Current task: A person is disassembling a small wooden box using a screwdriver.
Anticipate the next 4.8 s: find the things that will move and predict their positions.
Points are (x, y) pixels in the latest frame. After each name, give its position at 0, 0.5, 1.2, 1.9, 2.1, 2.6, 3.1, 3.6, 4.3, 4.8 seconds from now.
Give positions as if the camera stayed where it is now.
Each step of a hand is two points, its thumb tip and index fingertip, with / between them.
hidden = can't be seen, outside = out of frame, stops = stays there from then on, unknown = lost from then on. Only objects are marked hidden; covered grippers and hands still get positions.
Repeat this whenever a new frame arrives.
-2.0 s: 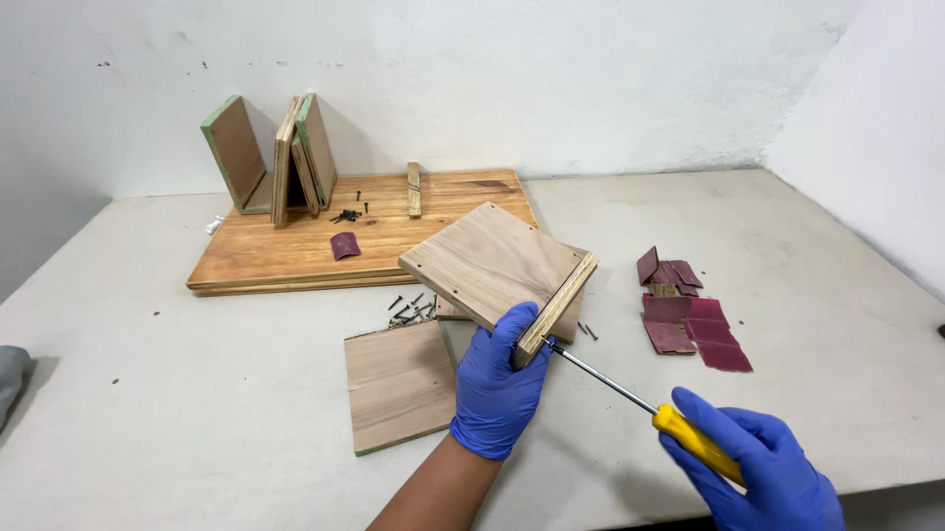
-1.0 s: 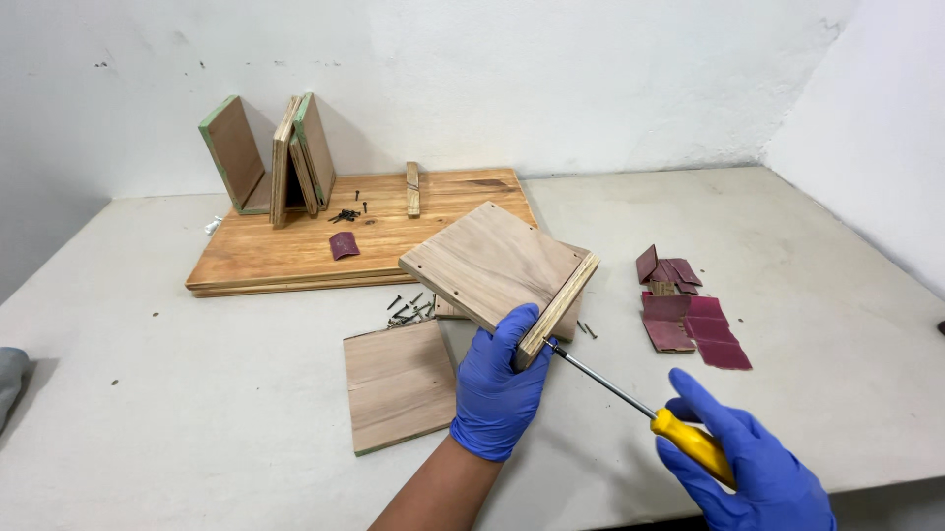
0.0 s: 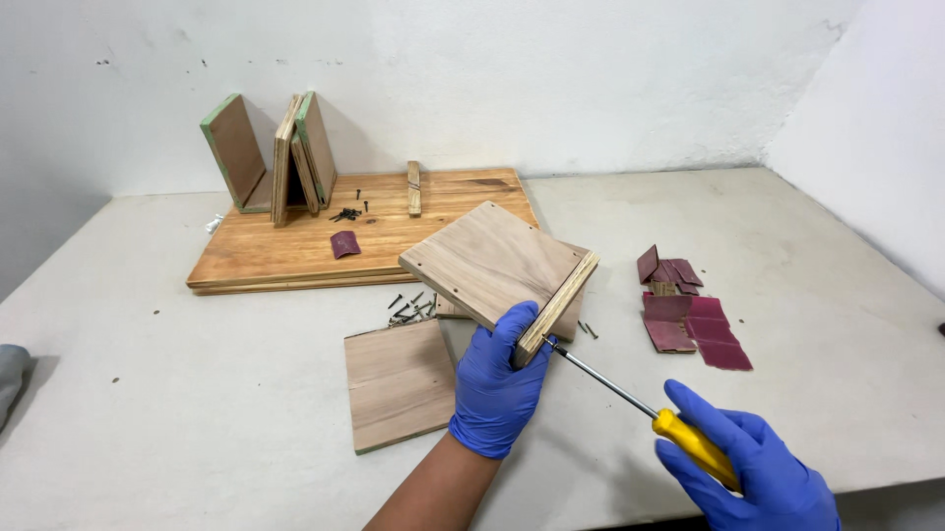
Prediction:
yellow-handled screwdriver: (661, 420) (664, 420) (664, 420) (573, 337) (574, 348) (597, 375) (573, 381) (580, 364) (574, 414) (635, 305)
light plywood panel with wavy grain and holes: (489, 265) (490, 266) (493, 269) (493, 269) (496, 268) (499, 270) (501, 271) (501, 270) (502, 271) (465, 261)
plywood panel with dark brown edges: (558, 308) (560, 309) (560, 312) (565, 311) (566, 312) (566, 318) (570, 318) (569, 319) (568, 320) (526, 312)
single metal screw: (548, 341) (549, 341) (550, 344) (553, 349) (554, 351) (557, 356) hidden hidden (555, 362) hidden
left hand: (543, 340)/(527, 306) (545, 339)/(527, 307) (546, 345)/(528, 311) (549, 349)/(531, 317) (546, 353)/(536, 318) (550, 349)/(538, 320) (548, 351)/(539, 322) (551, 362)/(538, 320) (554, 354)/(536, 322) (508, 340)/(481, 314)
right hand: (670, 451)/(682, 383) (666, 448)/(690, 380) (666, 446)/(678, 390) (549, 344)/(562, 357) (551, 357)/(571, 351) (573, 367)/(578, 348) (555, 368)/(563, 357) (561, 366)/(567, 364) (575, 391)/(563, 380) (620, 309)/(633, 309)

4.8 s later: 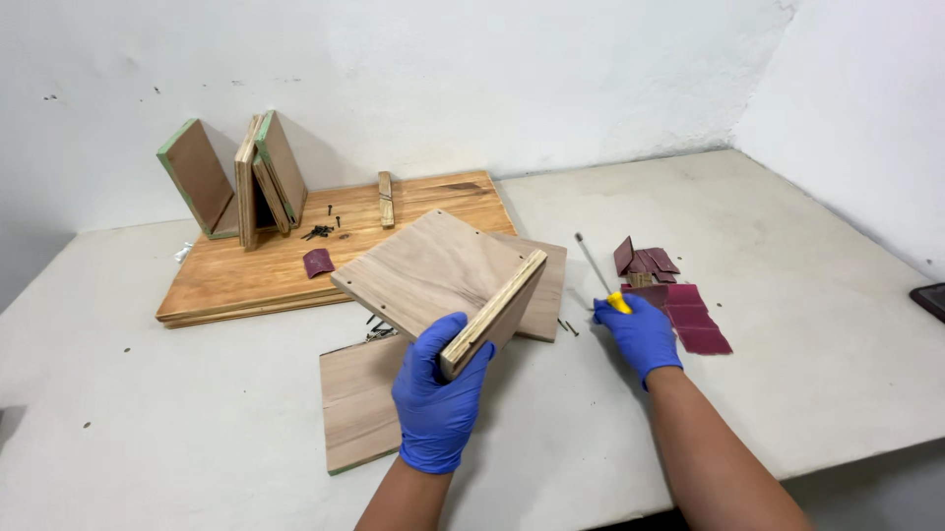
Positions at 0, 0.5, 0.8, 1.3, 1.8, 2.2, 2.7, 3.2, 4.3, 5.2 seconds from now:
yellow-handled screwdriver: (613, 298) (642, 299) (624, 310) (730, 345) (679, 367) (578, 386) (565, 402) (620, 388) (437, 382) (612, 386)
light plywood panel with wavy grain and holes: (433, 271) (466, 289) (543, 332) (639, 319) (590, 366) (491, 376) (481, 420) (528, 421) (551, 457) (551, 457)
plywood panel with dark brown edges: (499, 317) (513, 371) (572, 428) (402, 374) (406, 403) (418, 416) (476, 487) (536, 486) (515, 480) (515, 480)
plain plywood panel with green edge: (363, 403) (363, 403) (363, 403) (363, 403) (363, 403) (363, 403) (363, 403) (363, 403) (370, 404) (506, 402)
left hand: (483, 347)/(453, 323) (486, 382)/(454, 347) (519, 443)/(515, 394) (327, 356)/(295, 344) (343, 363)/(331, 360) (359, 384)/(348, 375) (439, 429)/(421, 393) (497, 438)/(456, 403) (346, 418)/(304, 397) (486, 441)/(455, 381)
right hand: (597, 304)/(612, 302) (624, 291)/(615, 310) (597, 317)/(561, 316) (698, 327)/(687, 301) (645, 361)/(636, 346) (541, 378)/(528, 363) (533, 409)/(561, 434) (587, 388)/(590, 382) (420, 391)/(451, 391) (603, 401)/(599, 406)

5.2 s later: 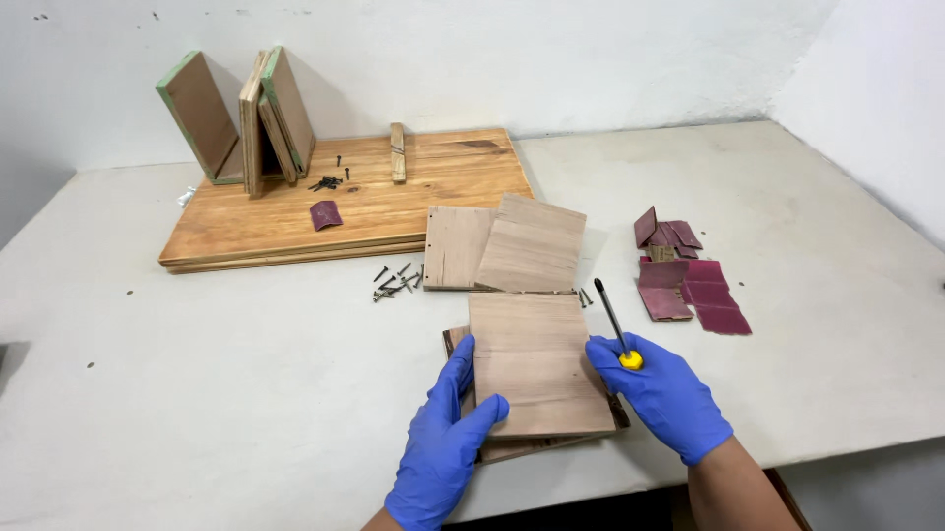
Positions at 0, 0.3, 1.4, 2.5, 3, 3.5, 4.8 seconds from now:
yellow-handled screwdriver: (629, 355) (689, 361) (631, 373) (607, 277) (622, 251) (604, 332) (595, 342)
plain plywood panel with green edge: (537, 364) (569, 333) (541, 368) (503, 387) (503, 387) (503, 387) hidden
plain light plywood panel: (532, 246) (532, 246) (532, 246) (537, 256) (535, 229) (495, 346) (497, 362)
left hand: (498, 402)/(467, 341) (470, 327)/(469, 272) (499, 372)/(458, 338) (498, 290)/(472, 268) (497, 236)/(476, 219) (458, 303)/(455, 282) (449, 281)/(452, 286)
right hand: (619, 370)/(614, 374) (632, 342)/(626, 363) (594, 362)/(601, 361) (572, 272)/(590, 278) (575, 251)/(591, 255) (554, 343)/(571, 342) (563, 339)/(591, 357)

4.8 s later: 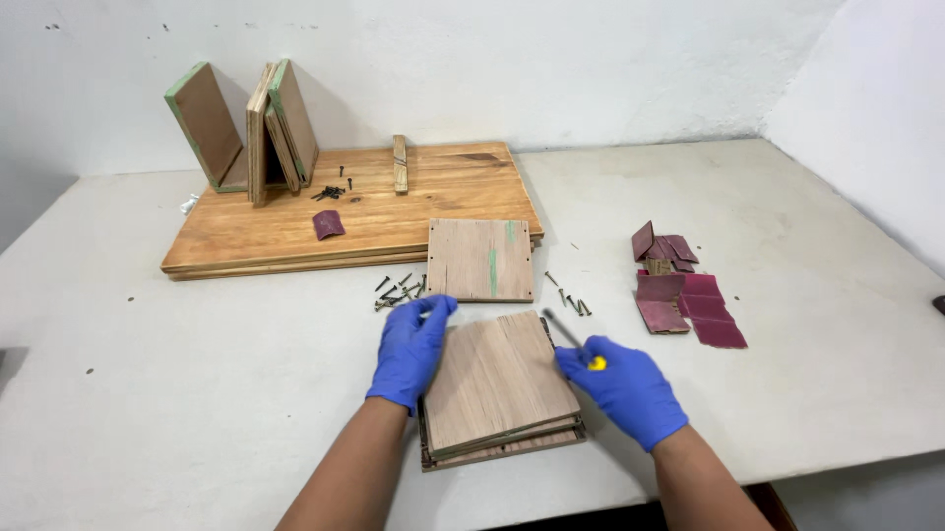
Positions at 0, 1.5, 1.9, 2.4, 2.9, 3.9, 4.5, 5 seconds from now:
yellow-handled screwdriver: (592, 360) (613, 323) (585, 368) (588, 363) (634, 285) (628, 274) (636, 284) (636, 284)
plain light plywood panel: (495, 379) (498, 432) (501, 430) (501, 428) (502, 434) hidden hidden hidden
plywood panel with holes and green marks: (480, 260) (480, 260) (495, 370) stops
left hand: (448, 297)/(450, 301) (409, 361)/(399, 326) (435, 361)/(407, 340) (440, 367)/(406, 340) (377, 364)/(373, 334) (392, 347)/(374, 323) stops
right hand: (560, 357)/(588, 375) (583, 316)/(597, 326) (552, 362)/(554, 345) (553, 357)/(554, 364) (627, 293)/(631, 270) (612, 292)/(613, 269) (599, 294)/(601, 279) (562, 300)/(576, 313)

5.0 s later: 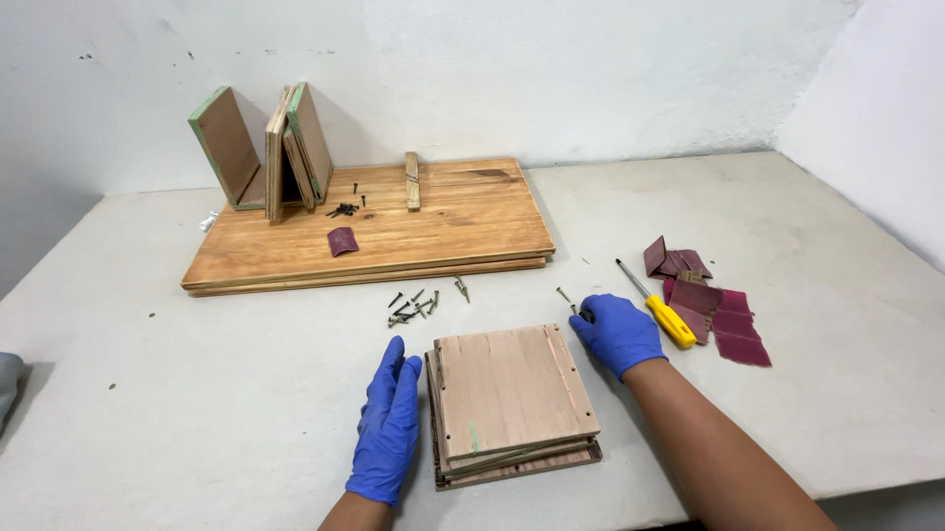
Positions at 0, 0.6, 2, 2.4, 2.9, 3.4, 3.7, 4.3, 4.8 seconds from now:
small bunch of brass screws: (585, 313) (572, 310) (469, 219) (433, 215) stops
long brass screw: (564, 295) (564, 295) (564, 295) (564, 295) (564, 295) (553, 289) (550, 289) (473, 223) (441, 212)
left hand: (411, 368)/(395, 340) (404, 370)/(393, 344) (435, 411)/(423, 382) (438, 416)/(422, 375) (426, 416)/(420, 366) (424, 409)/(410, 362) (420, 415)/(410, 361) (421, 413)/(408, 361) (438, 426)/(424, 373)
right hand: (574, 318)/(589, 331) (573, 320)/(574, 318) (476, 220)/(470, 219) (433, 215)/(435, 213) (553, 267)/(571, 272) (543, 296)/(566, 300) (548, 293)/(564, 297) (473, 224)/(487, 230) (440, 210)/(454, 218)

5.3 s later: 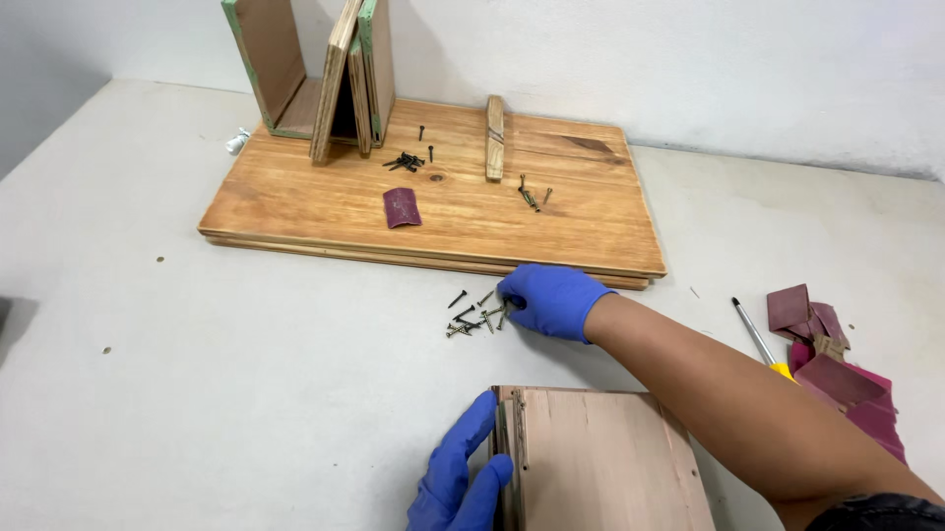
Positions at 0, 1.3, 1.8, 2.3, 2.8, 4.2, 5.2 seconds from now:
bunch of brass and black screws: (480, 314) (480, 321) (509, 268) (528, 193) (517, 195) (529, 197) (530, 200)
left hand: (501, 470)/(483, 399) (505, 470)/(486, 402) (509, 487)/(491, 411) (519, 486)/(498, 412) (512, 486)/(492, 409) (515, 484)/(496, 410) (523, 484)/(501, 413)
right hand: (523, 308)/(526, 315) (498, 335)/(491, 330) (511, 275)/(508, 265) (535, 198)/(529, 188) (514, 198)/(510, 181) (618, 125)/(602, 145) (534, 156)/(528, 149)

